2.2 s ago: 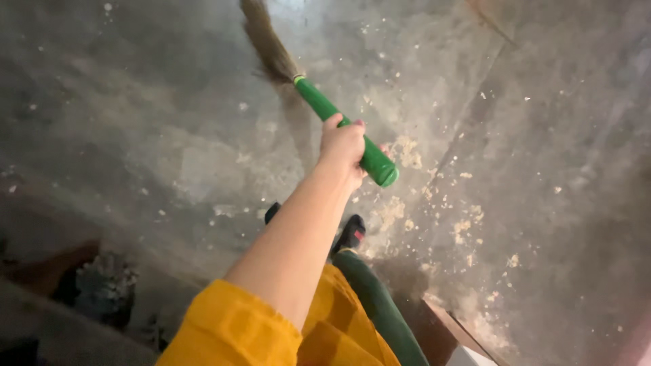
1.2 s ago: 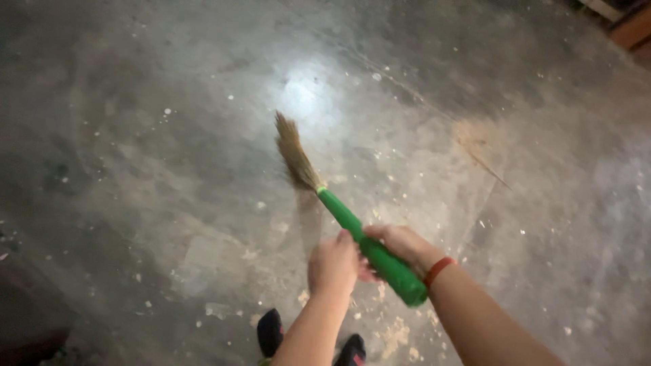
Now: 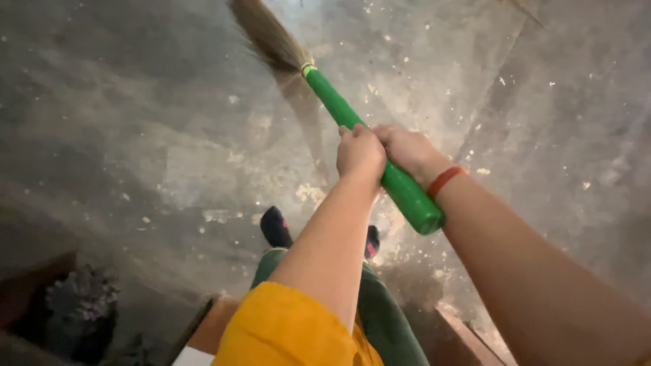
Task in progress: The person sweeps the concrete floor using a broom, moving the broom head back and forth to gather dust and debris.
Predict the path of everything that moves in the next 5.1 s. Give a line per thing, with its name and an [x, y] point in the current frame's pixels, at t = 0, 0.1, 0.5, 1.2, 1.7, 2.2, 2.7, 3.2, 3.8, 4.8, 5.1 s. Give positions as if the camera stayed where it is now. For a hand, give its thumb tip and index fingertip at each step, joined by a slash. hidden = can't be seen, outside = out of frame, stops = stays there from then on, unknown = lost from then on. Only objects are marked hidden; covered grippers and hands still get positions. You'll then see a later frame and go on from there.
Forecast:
grass broom with green handle: [328, 96] [349, 91] [461, 73] [239, 28] [342, 55] outside [278, 40] [481, 35] outside outside outside
left hand: [357, 128]/[342, 127] [378, 131]/[362, 128] [453, 110]/[450, 109] [270, 76]/[277, 64] [348, 95]/[348, 97] [261, 55]/[270, 47] [299, 81]/[304, 69] [483, 79]/[482, 76] [410, 17]/[404, 1] outside outside
right hand: [372, 131]/[361, 139] [391, 135]/[381, 144] [467, 116]/[450, 122] [281, 69]/[285, 61] [359, 106]/[347, 124] [253, 33]/[254, 44] [303, 79]/[293, 70] [496, 78]/[484, 73] [433, 4]/outside outside outside

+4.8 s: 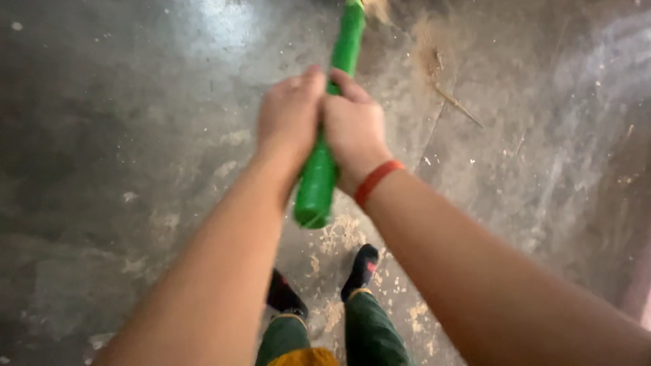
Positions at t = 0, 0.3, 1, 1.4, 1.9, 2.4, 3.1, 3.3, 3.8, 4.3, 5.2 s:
grass broom with green handle: [346, 51] [245, 25] [475, 79] [516, 39] [390, 120] [497, 178] outside [576, 114] [465, 101] [549, 38] [513, 48]
left hand: [313, 69]/[323, 98] [225, 80]/[259, 85] [475, 123]/[473, 126] [475, 123]/[470, 102] [429, 200]/[407, 173] [504, 236]/[499, 225] [607, 188]/[599, 167] [542, 166]/[537, 154] [464, 145]/[473, 142] [500, 74]/[490, 91] [525, 78]/[517, 82]
right hand: [323, 103]/[333, 71] [241, 76]/[238, 51] [487, 119]/[472, 111] [472, 119]/[483, 80] [419, 195]/[401, 170] [534, 245]/[513, 222] [638, 202]/[635, 170] [567, 181]/[557, 150] [494, 155]/[476, 145] [520, 84]/[513, 70] [533, 100]/[515, 92]

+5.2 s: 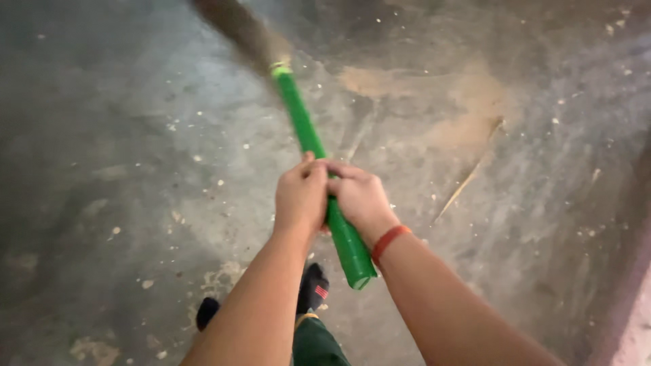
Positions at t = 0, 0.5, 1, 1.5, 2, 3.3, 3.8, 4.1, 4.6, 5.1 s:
grass broom with green handle: [297, 112] [382, 1] outside [229, 10] outside outside outside outside outside outside
left hand: [311, 151]/[319, 150] [346, 56]/[357, 80] [84, 31]/[136, 49] [232, 73]/[243, 69] outside/[255, 9] outside outside outside outside outside
right hand: [322, 180]/[313, 164] [362, 40]/[366, 35] [123, 22]/[145, 7] [266, 79]/[266, 71] outside outside outside outside outside outside

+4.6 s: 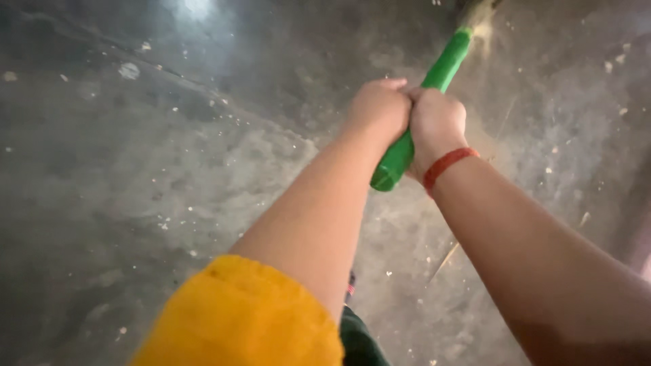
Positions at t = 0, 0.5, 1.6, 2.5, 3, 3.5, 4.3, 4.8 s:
grass broom with green handle: [447, 64] outside outside outside [647, 5] outside [453, 110] outside
left hand: [406, 95]/[408, 81] [216, 14]/outside [476, 20]/[476, 23] outside [596, 30]/[575, 49] [455, 47]/[448, 40] [470, 159]/[467, 148] outside/[646, 190]
right hand: [410, 91]/[402, 103] [219, 21]/outside [502, 4]/outside outside [604, 29]/[605, 17] [460, 41]/[451, 10] [468, 157]/[452, 138] outside/[648, 160]

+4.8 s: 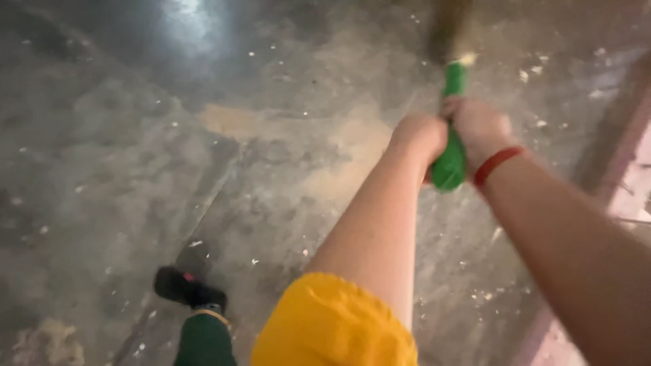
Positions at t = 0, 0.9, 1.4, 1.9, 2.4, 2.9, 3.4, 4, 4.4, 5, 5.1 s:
grass broom with green handle: [455, 86] outside [342, 345] outside outside outside outside outside outside outside outside
left hand: [443, 129]/[442, 142] outside outside/[385, 365] outside outside outside outside outside outside outside outside
right hand: [441, 111]/[437, 103] outside outside outside outside outside outside outside outside outside outside

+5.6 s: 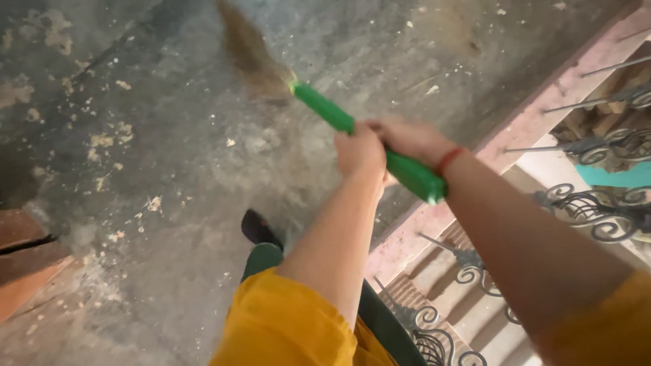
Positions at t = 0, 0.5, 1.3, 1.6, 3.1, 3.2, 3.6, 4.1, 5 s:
grass broom with green handle: [323, 108] [373, 47] [162, 185] outside outside outside outside [97, 283] [151, 277]
left hand: [359, 122]/[363, 129] [357, 85]/[368, 91] [116, 121]/[167, 138] outside outside outside outside/[28, 354] [52, 319]/[89, 302] [127, 303]/[163, 297]
right hand: [367, 122]/[353, 131] [363, 94]/[362, 75] [123, 150]/[122, 154] outside outside outside [7, 364]/outside [87, 332]/[104, 292] [135, 313]/[143, 284]

